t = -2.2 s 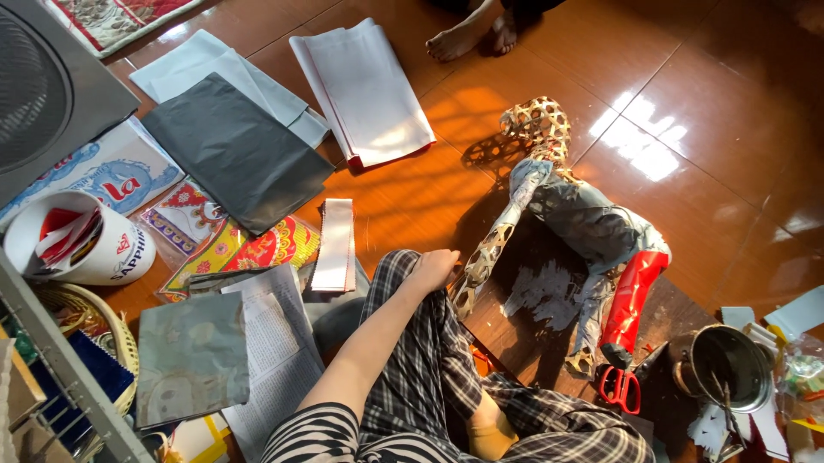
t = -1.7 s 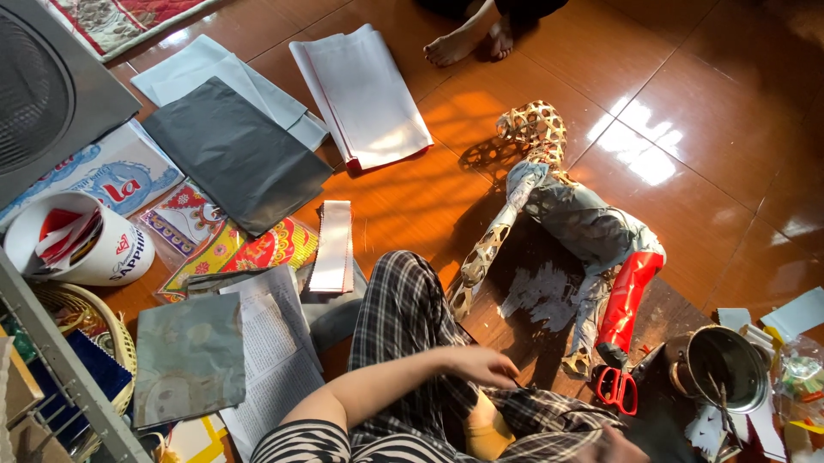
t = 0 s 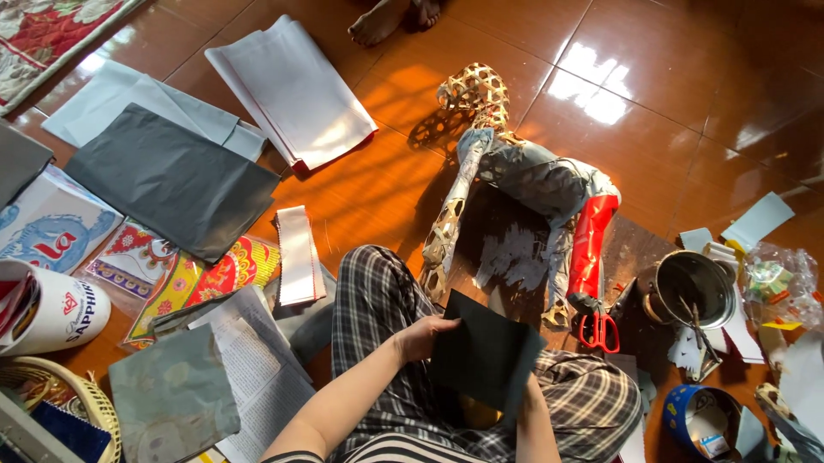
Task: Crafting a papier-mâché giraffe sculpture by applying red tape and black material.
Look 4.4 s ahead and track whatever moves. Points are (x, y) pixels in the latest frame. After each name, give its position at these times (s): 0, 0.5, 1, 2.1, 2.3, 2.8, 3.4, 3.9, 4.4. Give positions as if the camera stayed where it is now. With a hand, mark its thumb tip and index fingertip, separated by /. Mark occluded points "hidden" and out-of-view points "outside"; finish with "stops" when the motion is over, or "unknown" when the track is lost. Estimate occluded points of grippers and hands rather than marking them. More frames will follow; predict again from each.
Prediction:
papier-mâché giraffe sculpture: (534, 180) (534, 180) (534, 180) (534, 180) (534, 180) (534, 180) (534, 180) (534, 180) (552, 201)
small black paper sheet: (479, 350) (481, 348) (486, 350) (462, 335) (471, 339) (466, 334) (435, 314) (428, 299) (446, 299)
stack of small black paper sheets: (518, 367) hidden hidden outside stops
left hand: (462, 322)/(464, 323) (463, 320)/(468, 324) (462, 323)/(473, 336) (451, 313)/(457, 327) (452, 316)/(457, 332) (441, 320)/(444, 326) (408, 302)/(422, 313) (424, 321)/(431, 303) (450, 295)/(428, 277)

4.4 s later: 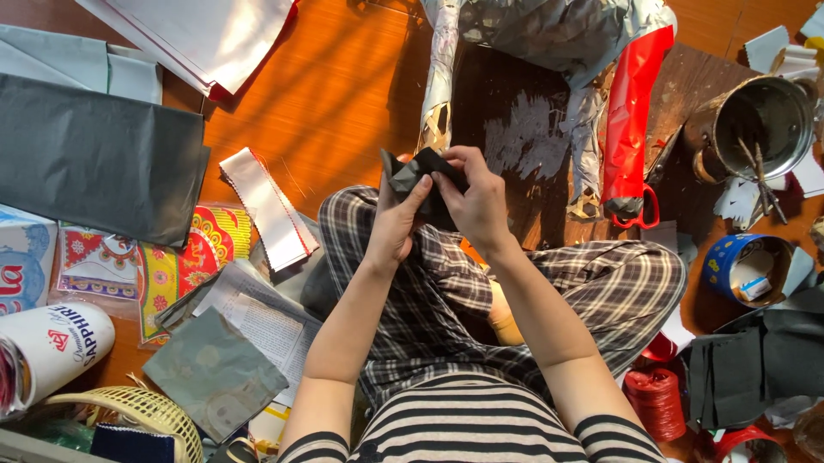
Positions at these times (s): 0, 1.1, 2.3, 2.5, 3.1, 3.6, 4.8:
papier-mâché giraffe sculpture: (541, 26) (549, 41) (551, 39) (545, 40) (483, 43) (508, 45) (567, 19)
small black paper sheet: (425, 184) (451, 199) (444, 196) (439, 203) (401, 225) (405, 224) (439, 209)
left hand: (428, 176)/(398, 153) (449, 177)/(426, 141) (460, 179)/(428, 147) (459, 179)/(429, 147) (444, 162)/(437, 152) (430, 157)/(422, 156) (448, 140)/(410, 112)
right hand: (432, 176)/(443, 158) (487, 152)/(470, 137) (455, 189)/(463, 159) (447, 181)/(455, 173) (436, 184)/(436, 186) (431, 182)/(425, 173) (492, 236)/(493, 226)

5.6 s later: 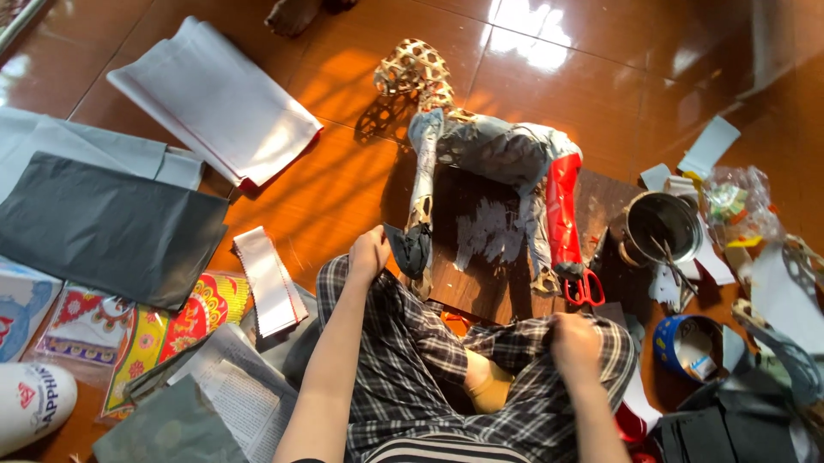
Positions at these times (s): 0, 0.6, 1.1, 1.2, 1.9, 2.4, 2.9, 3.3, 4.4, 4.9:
bundle of white-backed paper strips: (639, 401) (639, 401) (639, 401) (639, 401) (627, 417) (680, 387) (638, 338) (576, 327) (499, 349) (514, 366)
left hand: (391, 237)/(384, 238) (390, 236)/(385, 234) (389, 239)/(386, 235) (391, 235)/(388, 233) (455, 330)/(433, 338) (470, 330)/(471, 324) (491, 340)/(496, 334) (506, 360)/(512, 351) (462, 282)/(478, 270) (467, 306)/(460, 306)
right hand: (563, 330)/(553, 320) (617, 391)/(649, 388) (617, 396)/(634, 403) (617, 400)/(633, 407) (629, 415)/(638, 416) (700, 401)/(701, 407) (669, 362)/(672, 357) (621, 349)/(620, 341) (555, 405)/(550, 372) unknown

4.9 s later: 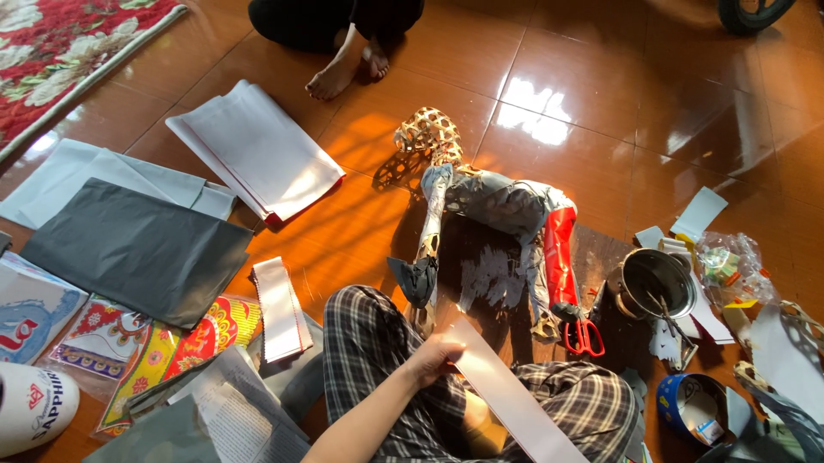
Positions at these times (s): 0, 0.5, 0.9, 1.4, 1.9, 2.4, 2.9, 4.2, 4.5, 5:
red strip with white backing: hidden hidden hidden hidden (505, 395) (597, 380) (705, 373) (645, 298) (650, 308) (618, 332)
bundle of white-backed paper strips: (509, 396) (513, 415) (494, 391) (495, 401) (479, 407) (495, 414) (501, 418) (517, 403) stops
left hand: (466, 351)/(459, 351) (476, 386)/(482, 379) (471, 368)/(480, 359) (470, 379)/(486, 361) (472, 378)/(486, 364) (467, 384)/(487, 364) (471, 381)/(483, 372) (406, 328)/(406, 320) stops

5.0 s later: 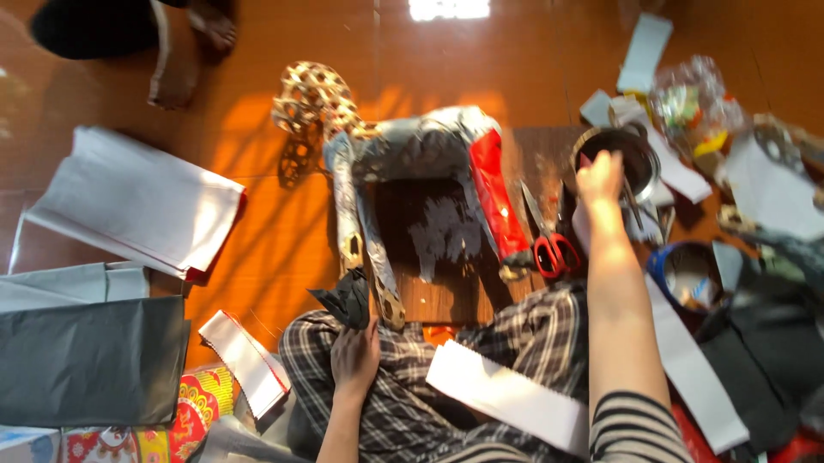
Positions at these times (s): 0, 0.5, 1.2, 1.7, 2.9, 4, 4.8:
papier-mâché giraffe sculpture: (412, 152) (412, 152) (412, 152) (412, 152) (412, 152) (399, 168) (399, 179)
small black paper sheet: (345, 300) (345, 300) (345, 300) (351, 318) (368, 324) hidden (380, 337)
red strip with white backing: (583, 212) (586, 224) (496, 292) (479, 310) (472, 294) (489, 295) (463, 287)
left hand: (376, 328)/(373, 316) (389, 325)/(382, 301) (344, 346)/(350, 335) (350, 323)/(352, 299) (338, 301)/(343, 313) (378, 276)/(364, 271) (358, 315)/(324, 296)
right hand: (591, 168)/(596, 164) (585, 185)/(580, 183) (408, 290)/(395, 268) (370, 302)/(351, 284) (394, 296)/(408, 300) (354, 290)/(367, 261) (368, 290)/(376, 272)

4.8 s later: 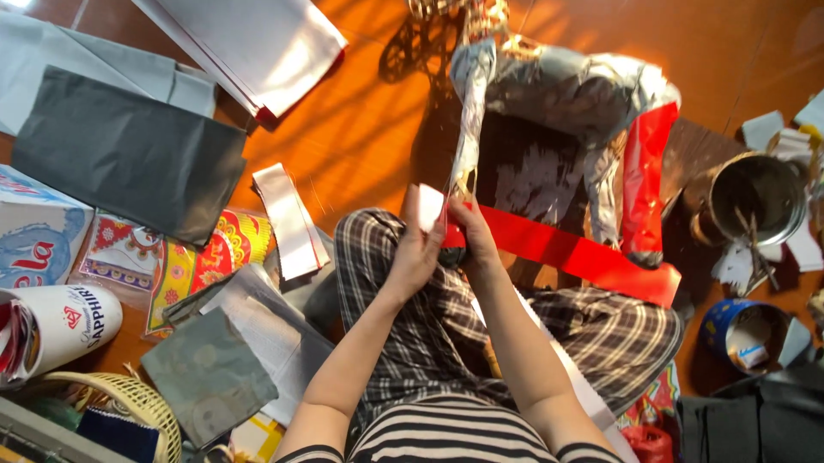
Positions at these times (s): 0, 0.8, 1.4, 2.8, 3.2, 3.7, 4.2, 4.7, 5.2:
papier-mâché giraffe sculpture: (560, 95) (587, 95) (607, 96) (592, 70) (585, 81) (588, 89) (593, 88) (600, 88) (605, 80)
small black paper sheet: (451, 255) (446, 261) (443, 265) (452, 271) (445, 273) (437, 274) (447, 283) (446, 290) (438, 282)
red strip with white backing: (554, 247) (508, 217) (520, 221) (449, 216) (526, 150) (503, 199) (463, 219) (455, 198) (517, 174)
left hand: (444, 224)/(414, 187) (458, 205)/(435, 182) (479, 232)/(452, 220) (454, 217)/(435, 245) (522, 181)/(517, 136) (479, 210)/(452, 183) (487, 224)/(458, 188) (449, 149)/(425, 103) (470, 186)/(438, 155)
right hand: (449, 198)/(460, 182) (466, 214)/(467, 221) (566, 247)/(559, 246) (448, 196)/(452, 195) (462, 212)/(479, 199) (476, 200)/(474, 218) (455, 179)/(447, 189) (466, 181)/(467, 186) (487, 184)/(482, 197)

